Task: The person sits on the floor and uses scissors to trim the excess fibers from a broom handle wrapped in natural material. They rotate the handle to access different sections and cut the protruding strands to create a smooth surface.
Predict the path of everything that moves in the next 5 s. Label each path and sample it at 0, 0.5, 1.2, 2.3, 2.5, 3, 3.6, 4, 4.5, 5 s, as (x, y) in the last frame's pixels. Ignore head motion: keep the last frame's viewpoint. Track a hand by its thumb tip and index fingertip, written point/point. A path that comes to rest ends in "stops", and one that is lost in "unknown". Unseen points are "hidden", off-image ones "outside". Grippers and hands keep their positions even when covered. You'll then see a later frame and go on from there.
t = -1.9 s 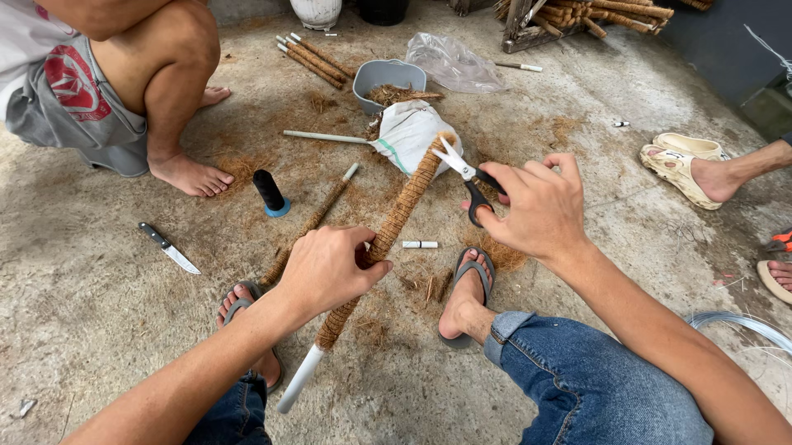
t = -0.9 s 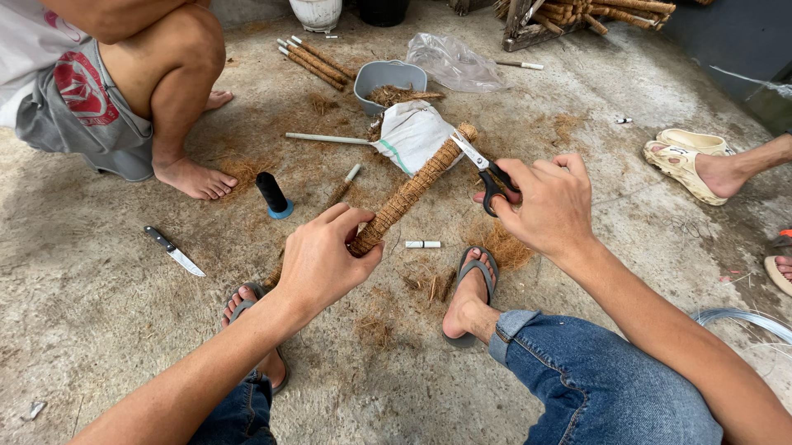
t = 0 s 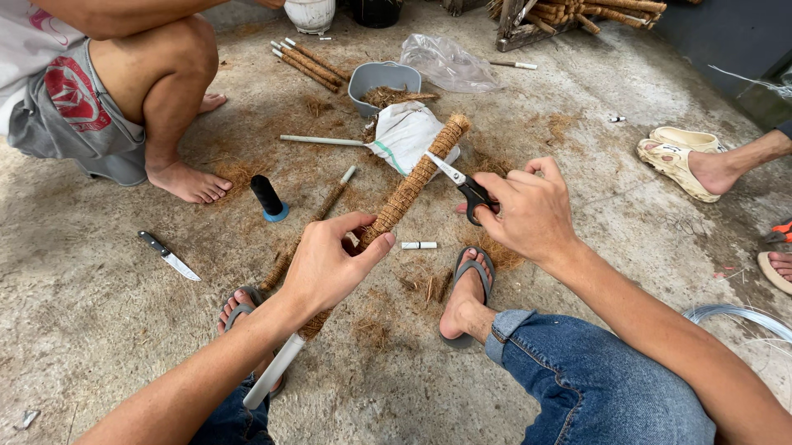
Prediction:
black-handled scissors: (463, 182) (465, 183) (463, 184) (461, 180) (467, 175) (479, 163) (480, 167) (480, 166) (478, 169) (493, 159)
left hand: (389, 238)/(372, 222) (380, 233)/(369, 217) (379, 227)/(371, 214) (391, 240)/(376, 213) (389, 240)/(374, 212) (386, 235)/(371, 206) (389, 240)/(375, 212) stops
right hand: (467, 207)/(476, 186) (465, 218)/(481, 185) (468, 212)/(472, 189) (466, 216)/(481, 180) (470, 200)/(482, 181) (474, 199)/(492, 174) (484, 195)/(492, 176) (476, 202)/(493, 174) (466, 206)/(490, 172) (476, 195)/(500, 167)

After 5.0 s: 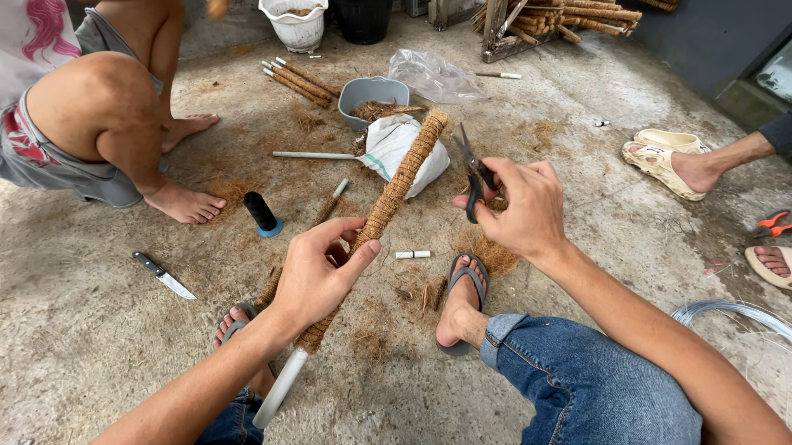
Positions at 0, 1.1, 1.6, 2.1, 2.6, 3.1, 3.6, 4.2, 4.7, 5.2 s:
black-handled scissors: (473, 166) (439, 203) (442, 194) (446, 194) (449, 192) (454, 185) (466, 174) (469, 171) (464, 174) (473, 165)
left hand: (376, 246)/(363, 224) (378, 240)/(372, 220) (382, 245)/(373, 222) (384, 253)/(372, 213) (373, 249)/(372, 214) (377, 250)/(375, 212) (381, 257)/(377, 217) (369, 253)/(367, 212) (372, 255)/(368, 221) (369, 258)/(369, 222)
right hand: (458, 201)/(480, 173) (456, 234)/(452, 201) (447, 227)/(458, 194) (452, 231)/(461, 195) (458, 229)/(463, 196) (452, 219)/(466, 191) (455, 210)/(476, 187) (458, 207)/(479, 185) (459, 209)/(478, 186) (465, 200)/(487, 178)

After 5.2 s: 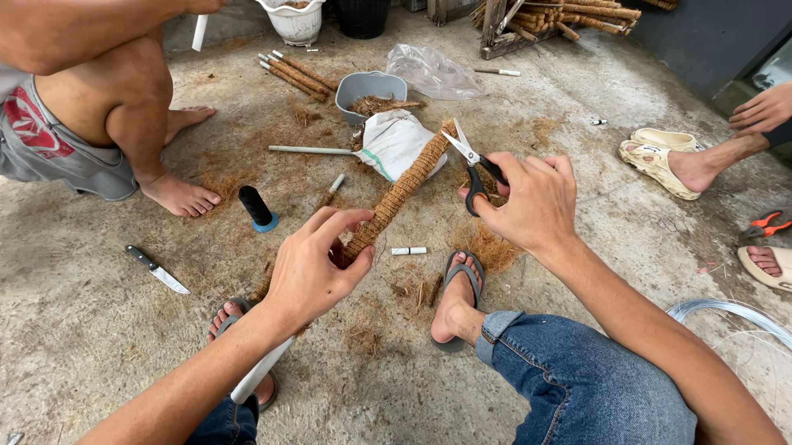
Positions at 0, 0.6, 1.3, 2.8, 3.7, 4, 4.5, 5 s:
fiber-wrapped white pole: (361, 240) (361, 237) (360, 238) (361, 244) (364, 233) (366, 236) (377, 235) (388, 237)
black-handled scissors: (473, 159) (490, 152) (481, 161) (459, 180) (437, 202) (439, 200) (443, 195) (442, 193)
left hand: (368, 253)/(368, 216) (370, 249)/(366, 214) (369, 249)/(364, 211) (374, 257)/(360, 209) (365, 240)/(364, 210) (371, 240)/(363, 214) (382, 243)/(375, 215) (388, 247)/(397, 226)
right hand: (464, 195)/(487, 173) (484, 176)/(501, 163) (472, 193)/(494, 168) (459, 207)/(466, 188) (446, 234)/(453, 201) (444, 231)/(452, 196) (447, 223)/(452, 202) (443, 231)/(453, 188)

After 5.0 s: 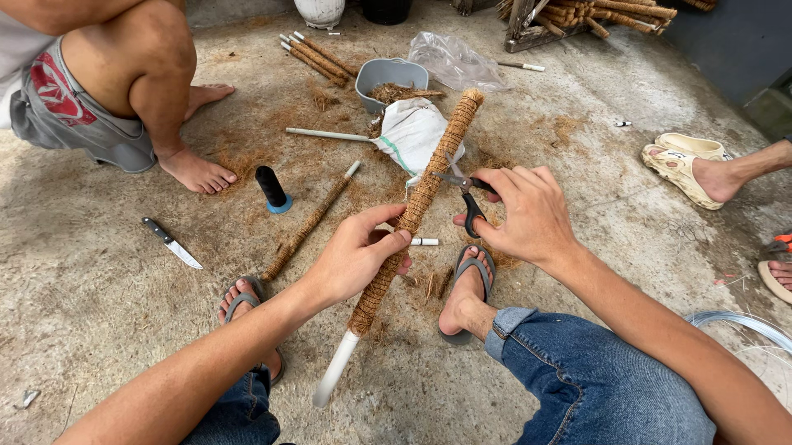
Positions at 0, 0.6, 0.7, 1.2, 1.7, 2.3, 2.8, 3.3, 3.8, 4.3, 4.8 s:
black-handled scissors: (465, 184) (466, 182) (453, 203) (449, 212) (452, 205) (445, 211) (448, 213) (443, 218) (446, 220) (451, 200) (444, 208)
left hand: (409, 234)/(418, 214) (403, 229)/(404, 202) (402, 237)/(403, 195) (413, 243)/(401, 191) (409, 241)/(402, 194) (411, 239)/(411, 194) (408, 233)/(410, 195) (411, 247)/(408, 194) (411, 242)/(401, 193) (399, 230)/(403, 186) (396, 233)/(415, 194)
right hand: (464, 222)/(477, 179) (475, 214)/(481, 187) (473, 229)/(468, 197) (468, 230)/(462, 209) (474, 230)/(465, 205) (467, 235)/(458, 206) (468, 229)/(462, 208) (467, 242)/(458, 213) (468, 253)/(456, 212) (471, 231)/(466, 201) (464, 227)/(458, 204)

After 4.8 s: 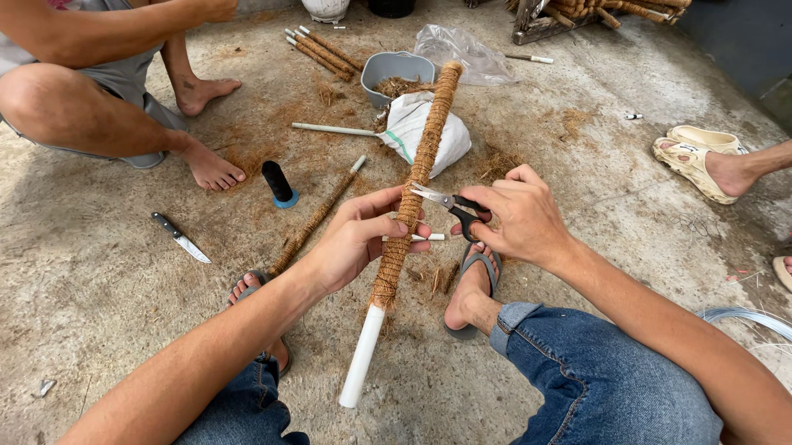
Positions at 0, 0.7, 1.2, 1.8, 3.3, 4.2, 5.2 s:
fiber-wrapped white pole: (407, 216) (413, 211) (309, 239) (397, 224) (406, 218) (416, 215) (408, 216)
black-handled scissors: (450, 203) (474, 169) (380, 195) (472, 175) (479, 174) (492, 161) (512, 149)
left hand: (402, 227)/(421, 188) (416, 241)/(413, 183) (312, 285)/(301, 228) (402, 239)/(402, 195) (394, 224)/(412, 188) (416, 247)/(421, 195) (406, 245)/(418, 201)
right hand: (470, 222)/(464, 199) (466, 209)/(487, 181) (382, 221)/(390, 182) (457, 203)/(480, 171) (474, 212)/(492, 174) (484, 197)/(503, 169) (508, 177)/(517, 160)

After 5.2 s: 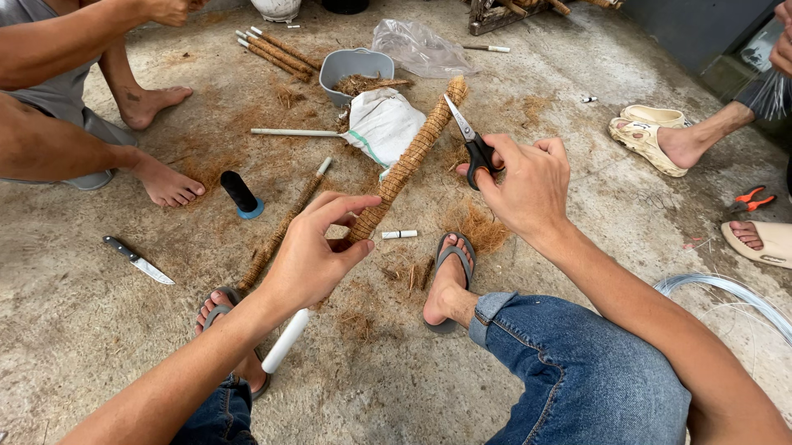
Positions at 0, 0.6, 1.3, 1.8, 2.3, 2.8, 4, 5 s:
fiber-wrapped white pole: (371, 216) (358, 219) (357, 216) (341, 224) (326, 233) (310, 242) (328, 223) (292, 201)
black-handled scissors: (471, 138) (467, 148) (377, 198) (267, 255) (313, 254) (351, 252) (374, 240) (372, 249)
left hand: (372, 246)/(380, 199) (355, 245)/(368, 209) (347, 233)/(345, 188) (329, 250)/(331, 221) (280, 280)/(273, 254) (307, 253)/(309, 229) (319, 223)/(323, 220) (306, 211)/(303, 201)
right hand: (471, 167)/(478, 149) (460, 174)/(482, 146) (385, 241)/(388, 206) (284, 287)/(275, 239) unknown

